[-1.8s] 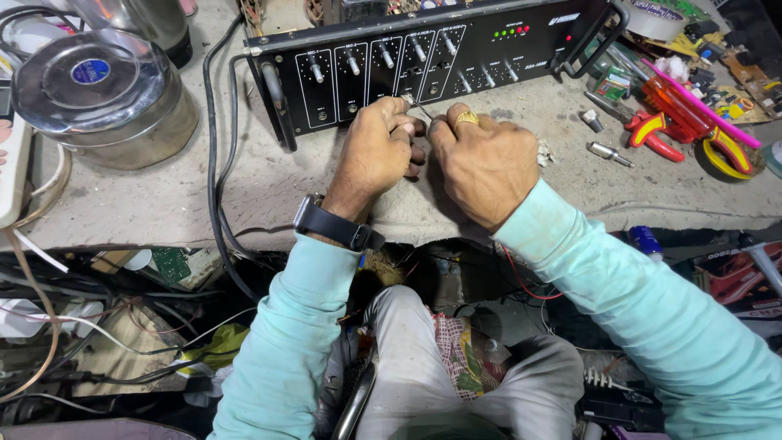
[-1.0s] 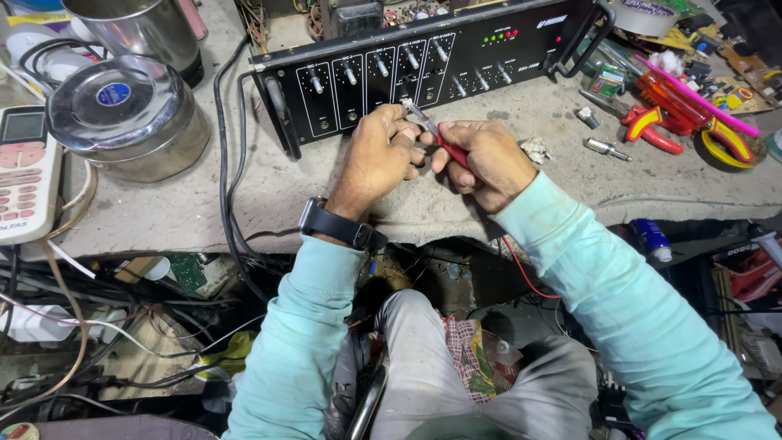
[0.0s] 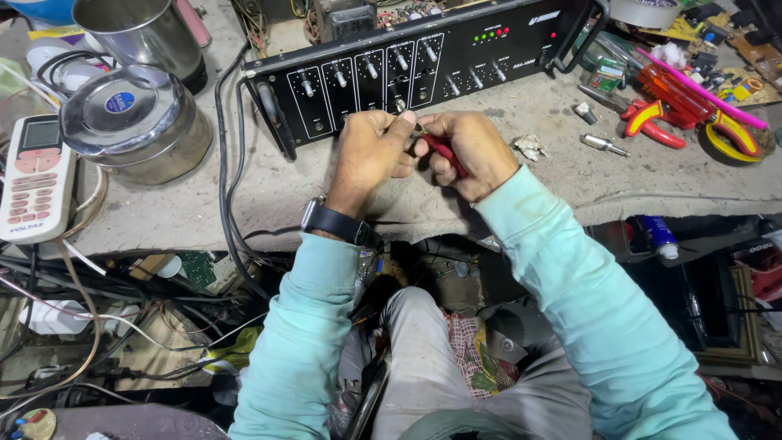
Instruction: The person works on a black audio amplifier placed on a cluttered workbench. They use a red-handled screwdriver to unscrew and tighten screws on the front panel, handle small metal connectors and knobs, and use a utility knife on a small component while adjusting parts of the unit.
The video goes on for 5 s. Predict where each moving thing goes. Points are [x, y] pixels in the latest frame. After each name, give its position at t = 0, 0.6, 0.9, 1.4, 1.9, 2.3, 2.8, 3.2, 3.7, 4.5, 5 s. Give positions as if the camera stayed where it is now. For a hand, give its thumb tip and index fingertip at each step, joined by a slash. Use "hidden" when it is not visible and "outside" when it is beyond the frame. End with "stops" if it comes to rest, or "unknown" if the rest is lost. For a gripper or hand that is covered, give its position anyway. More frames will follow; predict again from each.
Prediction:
red-handled utility knife: [431, 141] [413, 125] [415, 116] [450, 154] [464, 146] [450, 135] [450, 134] [432, 115] [448, 117] [453, 132] [437, 120]
small white wad: [401, 106] [394, 107] [396, 105] [411, 125] [414, 99] [414, 99] [417, 100] [418, 98] stops
left hand: [409, 117]/[410, 136] [384, 122]/[391, 111] [393, 113]/[411, 111] [414, 128]/[413, 136] [416, 102]/[415, 111] [414, 105]/[412, 113] [414, 106]/[413, 114] [417, 106]/[416, 112] [417, 110]/[417, 100] [416, 121]/[421, 97] [426, 127]/[423, 99]
right hand: [421, 125]/[411, 127] [419, 146]/[414, 128] [428, 143]/[422, 129] [446, 175]/[438, 144] [465, 162]/[461, 137] [449, 148]/[445, 122] [457, 146]/[447, 122] [444, 141]/[441, 117] [443, 123]/[436, 110] [451, 118]/[445, 125] [441, 120]/[444, 119]

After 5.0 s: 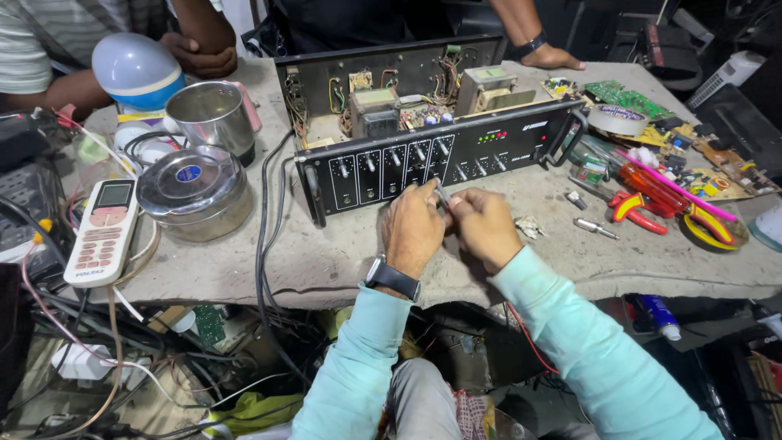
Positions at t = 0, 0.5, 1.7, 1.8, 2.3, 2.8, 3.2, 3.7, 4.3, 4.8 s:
red-handled utility knife: [447, 203] [443, 200] [446, 198] [445, 201] [445, 197] [448, 209] [461, 225] [453, 249] [423, 232] [414, 219]
small white wad: [436, 183] [434, 183] [438, 185] [436, 185] [436, 182] [431, 184] [435, 198] [391, 207] [386, 195] [387, 194]
left hand: [437, 208]/[435, 185] [422, 191]/[420, 180] [417, 196]/[417, 184] [417, 197]/[420, 182] [423, 199]/[422, 173] [414, 197]/[408, 178] [417, 195]/[418, 185] [393, 211]/[386, 199] [385, 201]/[372, 188] [386, 200]/[373, 189]
right hand: [451, 203]/[453, 202] [448, 221]/[453, 216] [458, 224]/[458, 196] [452, 221]/[458, 204] [450, 195]/[451, 203] [451, 193]/[439, 201] [467, 217]/[450, 221] [463, 245]/[450, 252] [422, 239]/[425, 230] [411, 225]/[416, 219]

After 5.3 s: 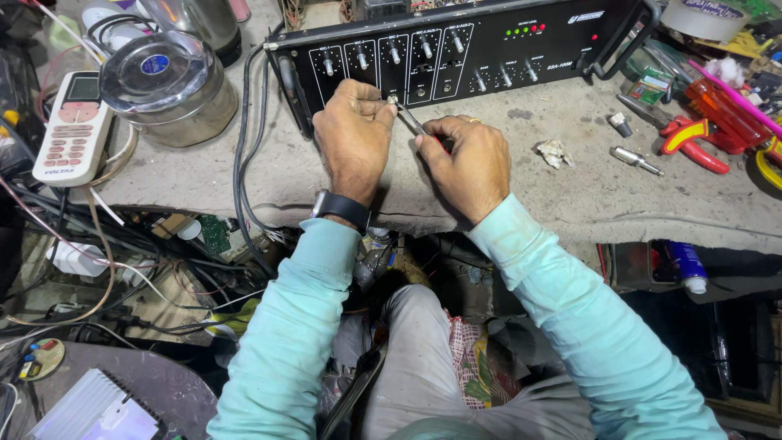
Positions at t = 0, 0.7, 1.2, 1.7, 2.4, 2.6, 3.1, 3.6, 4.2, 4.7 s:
red-handled utility knife: [422, 133] [420, 137] [422, 135] [407, 122] [435, 131] [428, 130] [417, 126] [406, 124] [426, 135] [419, 202]
small white wad: [392, 100] [395, 102] [398, 104] [399, 103] [405, 103] [403, 103] [403, 100] [403, 103] [404, 105] [396, 161]
left hand: [391, 106]/[376, 97] [390, 110]/[387, 99] [394, 113]/[392, 98] [390, 116]/[392, 100] [394, 120]/[399, 102] [390, 120]/[397, 102] [385, 112]/[382, 96] [382, 112]/[381, 98] [391, 116]/[400, 90] [396, 163]/[389, 146]
right hand: [419, 139]/[428, 132] [410, 144]/[421, 127] [417, 144]/[424, 129] [410, 138]/[420, 141] [437, 119]/[431, 130] [417, 144]/[425, 129] [426, 120]/[431, 117] [416, 144]/[423, 138] [438, 119]/[422, 121] [422, 202]/[414, 194]

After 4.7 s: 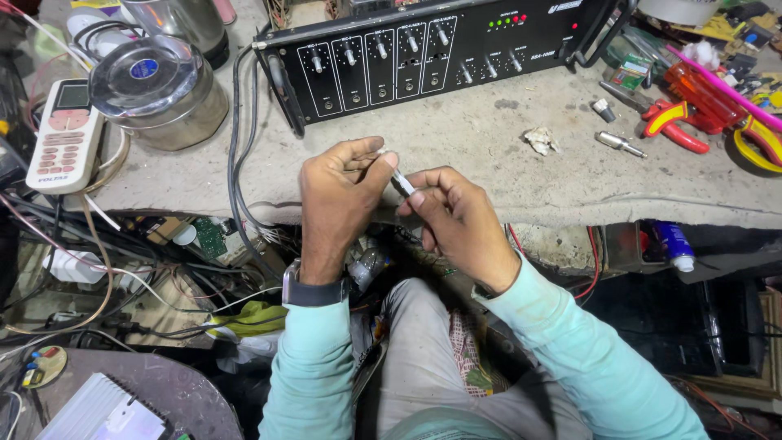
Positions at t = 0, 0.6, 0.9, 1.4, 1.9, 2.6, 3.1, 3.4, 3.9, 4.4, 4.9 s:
red-handled utility knife: [412, 194] [470, 144] [486, 133] [472, 135] [509, 132] [479, 133] [498, 129] [503, 130] [499, 130] [465, 125] [415, 161]
small white wad: [387, 155] [422, 172] [415, 169] [422, 167] [417, 153] [423, 160] [431, 145] [437, 145] [435, 147] [407, 143] [355, 96]
left hand: [387, 157]/[380, 141] [426, 179]/[407, 142] [421, 177]/[404, 136] [418, 170]/[415, 161] [398, 153]/[397, 154] [416, 157]/[415, 157] [429, 154]/[424, 149] [431, 154]/[425, 153] [425, 152]/[426, 153] [400, 145]/[400, 146] [351, 97]/[359, 112]
right hand: [415, 195]/[406, 187] [434, 164]/[442, 137] [444, 153]/[467, 130] [431, 161]/[456, 135] [452, 147]/[488, 128] [437, 156]/[464, 130] [446, 148]/[478, 124] [453, 147]/[489, 126] [452, 146]/[485, 123] [417, 145]/[450, 126] [409, 173]/[409, 139]

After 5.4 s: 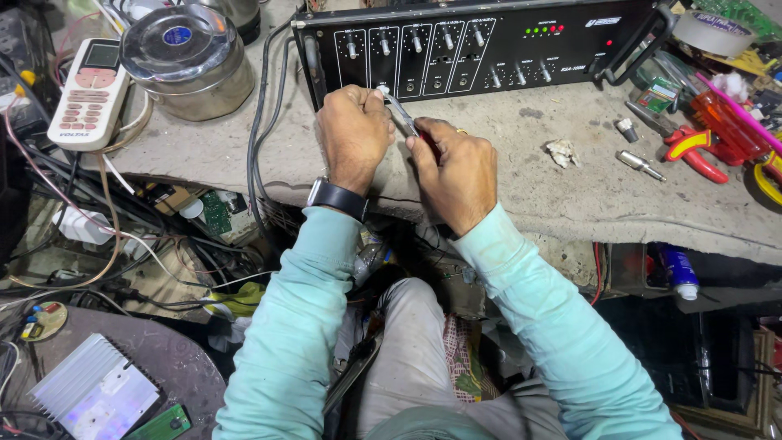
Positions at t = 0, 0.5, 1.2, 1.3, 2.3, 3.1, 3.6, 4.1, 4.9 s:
red-handled utility knife: [414, 133] [403, 118] [407, 108] [410, 106] [409, 107] [409, 106] [406, 102] [415, 118] [406, 104]
small white wad: [382, 90] [386, 93] [400, 90] stops
left hand: [379, 89]/[386, 109] [382, 106]/[391, 99] [391, 110]/[396, 85] [393, 111]/[399, 85] [389, 121]/[400, 78] [384, 124]/[385, 81] [381, 131]/[384, 77] [385, 131]/[382, 73] [383, 133]/[379, 73]
right hand: [411, 140]/[418, 123] [405, 138]/[413, 131] [416, 136]/[423, 127] [420, 127]/[426, 123] [414, 130]/[422, 115] [411, 115]/[411, 119] [416, 137]/[417, 122] [397, 119]/[413, 90] [417, 132]/[424, 122]

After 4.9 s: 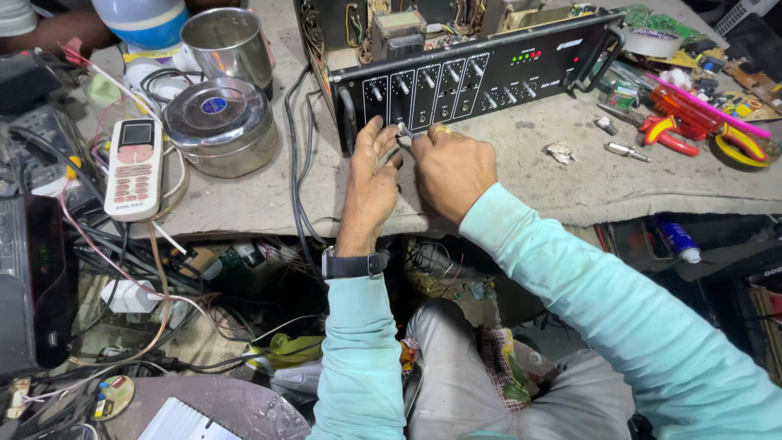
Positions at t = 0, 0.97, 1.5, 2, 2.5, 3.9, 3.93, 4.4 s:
red-handled utility knife: [409, 138] [419, 157] [454, 150] [478, 163] [476, 161] [393, 158] [393, 159] [385, 157]
small white wad: [401, 127] [401, 128] [395, 132] [378, 147] [360, 164] [366, 138] stops
left hand: [391, 166]/[378, 116] [387, 164]/[374, 115] [397, 143]/[381, 153] [382, 132]/[373, 141] [359, 166]/[354, 168] [360, 147]/[360, 157] stops
right hand: [422, 160]/[427, 151] [415, 140]/[400, 145] [450, 153]/[454, 153] [469, 167]/[472, 166] [475, 172]/[470, 169] [404, 173]/[395, 155] [403, 173]/[394, 156] [393, 167]/[385, 151]

